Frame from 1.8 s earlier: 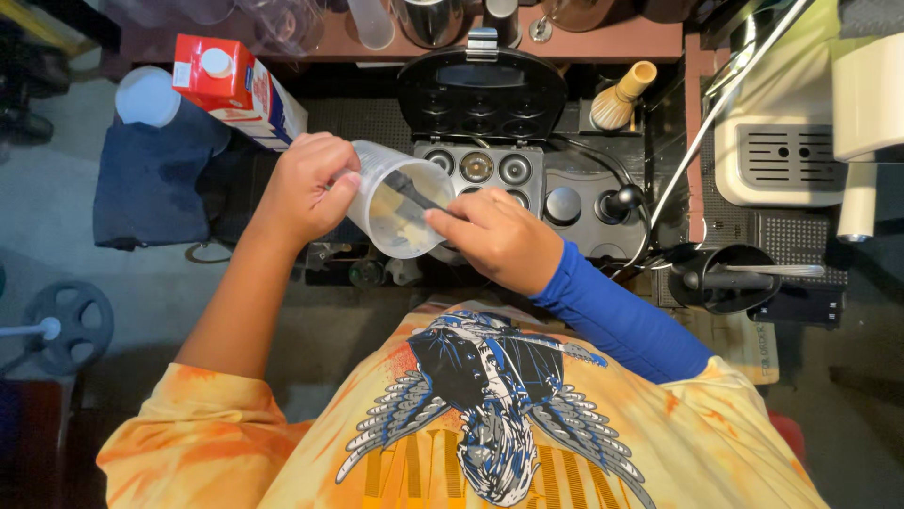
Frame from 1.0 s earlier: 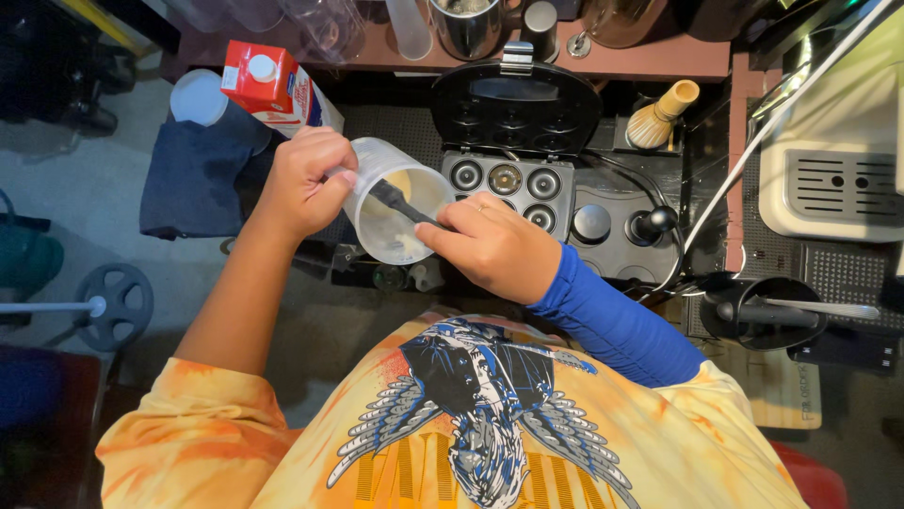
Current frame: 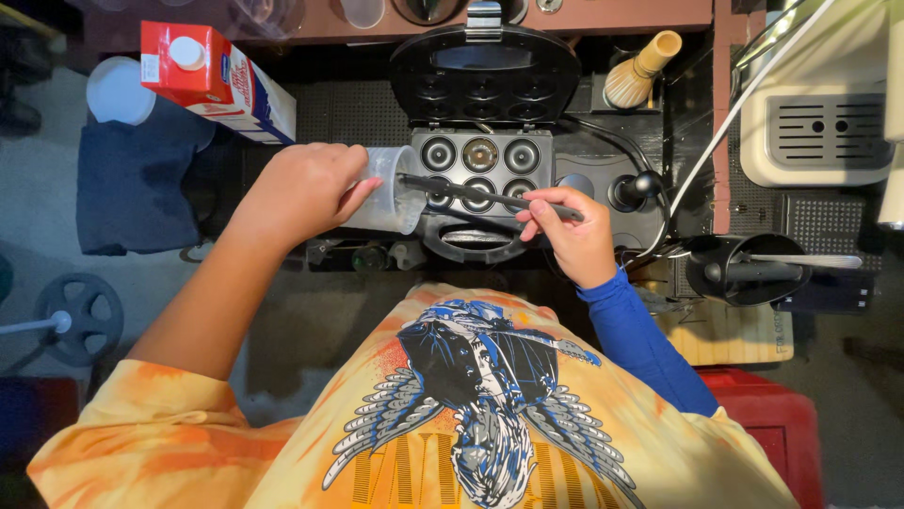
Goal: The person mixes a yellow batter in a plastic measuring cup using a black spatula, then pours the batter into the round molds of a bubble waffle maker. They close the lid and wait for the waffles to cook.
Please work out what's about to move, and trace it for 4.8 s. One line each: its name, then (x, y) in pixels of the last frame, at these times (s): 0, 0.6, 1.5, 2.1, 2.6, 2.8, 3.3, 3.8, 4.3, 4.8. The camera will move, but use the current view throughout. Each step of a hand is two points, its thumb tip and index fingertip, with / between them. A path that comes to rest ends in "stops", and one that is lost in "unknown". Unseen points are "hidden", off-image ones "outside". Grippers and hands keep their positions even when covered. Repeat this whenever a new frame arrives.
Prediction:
clear plastic measuring cup: (371, 188) (381, 181) (370, 177) (366, 176) (366, 173) (368, 171) (370, 176) (381, 166) (378, 176) (393, 164)
black spatula: (487, 197) (496, 199) (499, 201) (496, 202) (495, 203) (496, 203) (504, 200) (522, 198) (535, 197) (520, 201)
left hand: (378, 184)/(349, 176) (402, 182)/(375, 170) (409, 184)/(382, 174) (407, 180)/(380, 171) (403, 175)/(377, 163) (405, 174)/(378, 162) (408, 181)/(381, 170) (416, 172)/(387, 162) (407, 180)/(378, 171) (404, 166)/(373, 156)
right hand: (535, 207)/(527, 199) (531, 213)/(524, 203) (534, 212)/(527, 203) (534, 214)/(527, 206) (536, 215)/(528, 207) (537, 215)/(528, 207) (547, 212)/(538, 205) (579, 209)/(566, 208) (589, 211)/(577, 210) (571, 213)/(561, 214)

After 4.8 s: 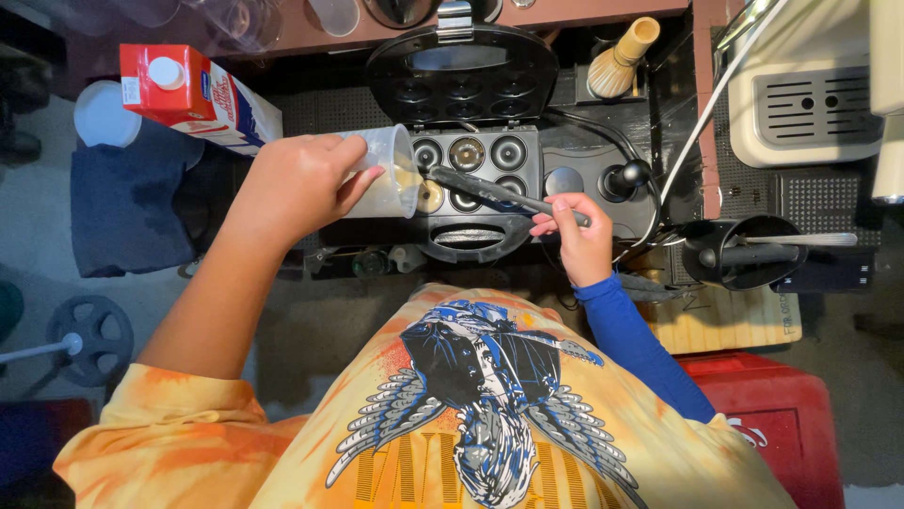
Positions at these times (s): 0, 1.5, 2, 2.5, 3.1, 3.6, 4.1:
clear plastic measuring cup: (367, 173) (422, 167) (436, 168) (431, 159) (429, 163) (426, 151) (424, 166)
black spatula: (506, 195) (546, 222) (554, 223) (543, 215) (541, 212) (548, 209) (561, 207)
left hand: (379, 173)/(346, 166) (457, 175)/(431, 166) (472, 184)/(449, 174) (471, 184)/(448, 173) (468, 187)/(445, 177) (466, 170)/(442, 161) (463, 178)/(441, 168)
right hand: (558, 202)/(548, 204) (591, 243)/(586, 235) (594, 244)/(588, 235) (574, 235)/(568, 221) (570, 231)/(562, 212) (587, 230)/(577, 216) (611, 224)/(597, 217)

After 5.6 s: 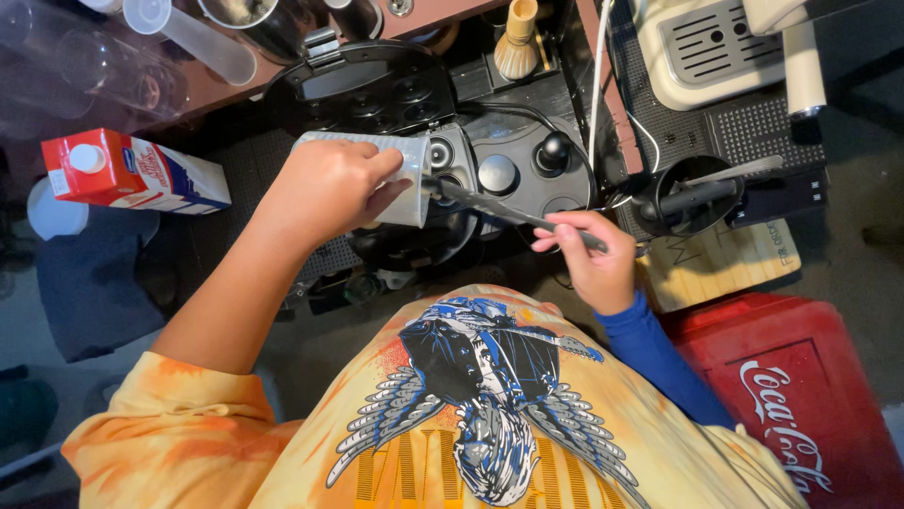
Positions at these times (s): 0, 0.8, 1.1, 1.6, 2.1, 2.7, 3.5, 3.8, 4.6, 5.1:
clear plastic measuring cup: (370, 177) (362, 179) (362, 179) (358, 176) (352, 170) (347, 171) (358, 166) (360, 163) (372, 149) (372, 146)
black spatula: (514, 215) (473, 224) (489, 215) (466, 204) (482, 208) (480, 203) (497, 198) (498, 194) (479, 172) (447, 132)
left hand: (405, 181)/(378, 177) (408, 189)/(381, 182) (408, 189)/(382, 179) (403, 187)/(379, 177) (398, 178)/(372, 169) (392, 175)/(367, 166) (384, 161)/(354, 154) (384, 159)/(354, 151) (404, 145)/(378, 132) (405, 139)/(380, 128)
right hand: (560, 227)/(550, 220) (497, 234)/(491, 221) (515, 225)/(508, 214) (479, 206)/(476, 197) (512, 218)/(507, 207) (518, 217)/(517, 209) (556, 214)/(544, 206) (550, 212)/(550, 201) (503, 184)/(504, 172) (453, 161)/(458, 153)

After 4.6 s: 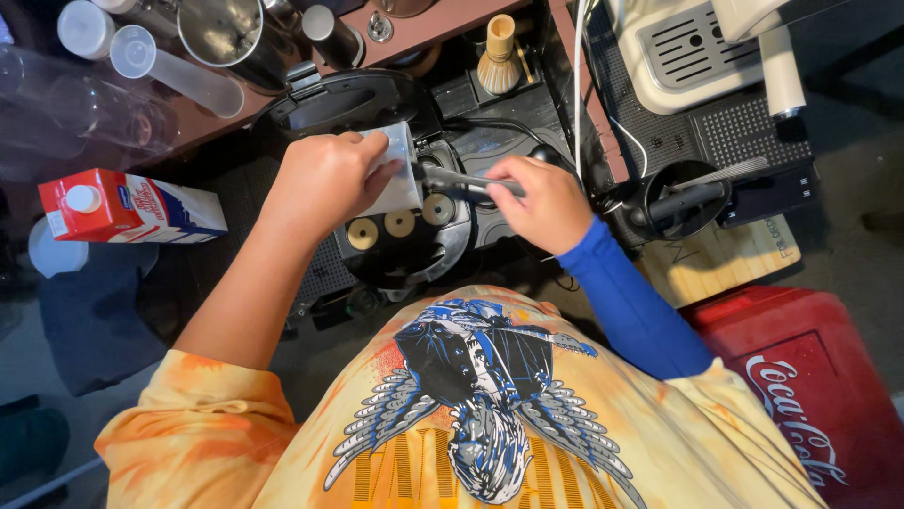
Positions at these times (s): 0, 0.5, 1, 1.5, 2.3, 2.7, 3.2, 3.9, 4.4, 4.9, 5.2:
black spatula: (469, 182) (433, 151) (422, 139) (425, 141) (421, 151) (450, 146) (448, 151) (456, 146) (454, 153) (456, 155) (440, 150)
right hand: (492, 191)/(493, 180) (442, 177)/(446, 169) (446, 141)/(440, 135) (444, 158)/(448, 152) (428, 162)/(433, 159) (476, 137)/(481, 134) (472, 142)/(476, 139) (484, 132)/(488, 132) (480, 140)/(484, 139) (485, 142)/(490, 141) (462, 143)/(468, 142)

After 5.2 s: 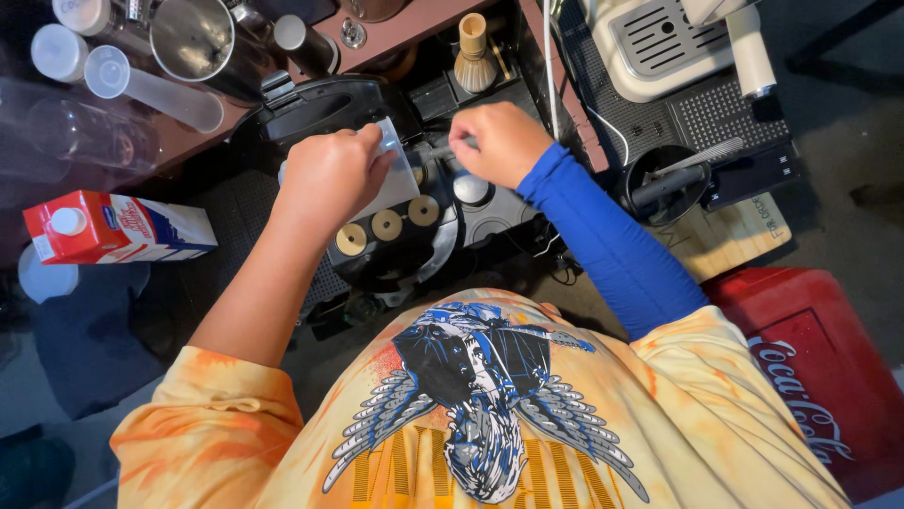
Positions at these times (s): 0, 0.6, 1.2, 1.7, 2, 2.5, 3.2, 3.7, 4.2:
black spatula: (436, 150) (457, 152) (415, 155) (407, 134) (412, 160) (403, 132) (413, 160) stops
right hand: (458, 141)/(463, 140) (486, 138)/(490, 136) (430, 178)/(435, 171) (426, 140)/(432, 135) (423, 162)/(428, 158) (417, 137)/(423, 131) (423, 164)/(429, 163) (419, 156)/(425, 153) (414, 157)/(420, 152)

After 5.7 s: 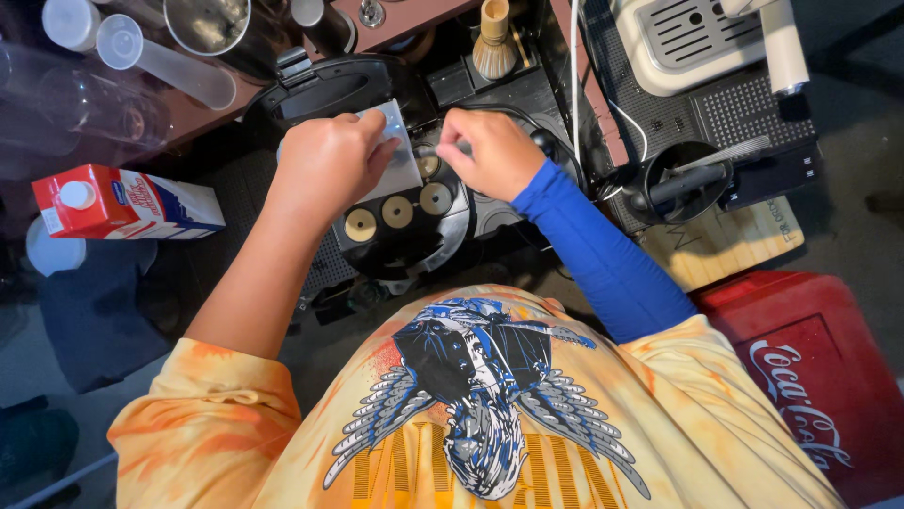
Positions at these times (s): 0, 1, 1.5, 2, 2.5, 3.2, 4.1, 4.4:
black spatula: (428, 148) (423, 141) (423, 154) (441, 152) (422, 145) (449, 140) (443, 157) (466, 142)
right hand: (442, 156)/(451, 150) (434, 150)/(438, 146) (431, 159)/(439, 154) (459, 149)/(469, 145) (424, 145)/(429, 140) (471, 127)/(480, 124) (457, 152)/(461, 147) (499, 127)/(505, 123)

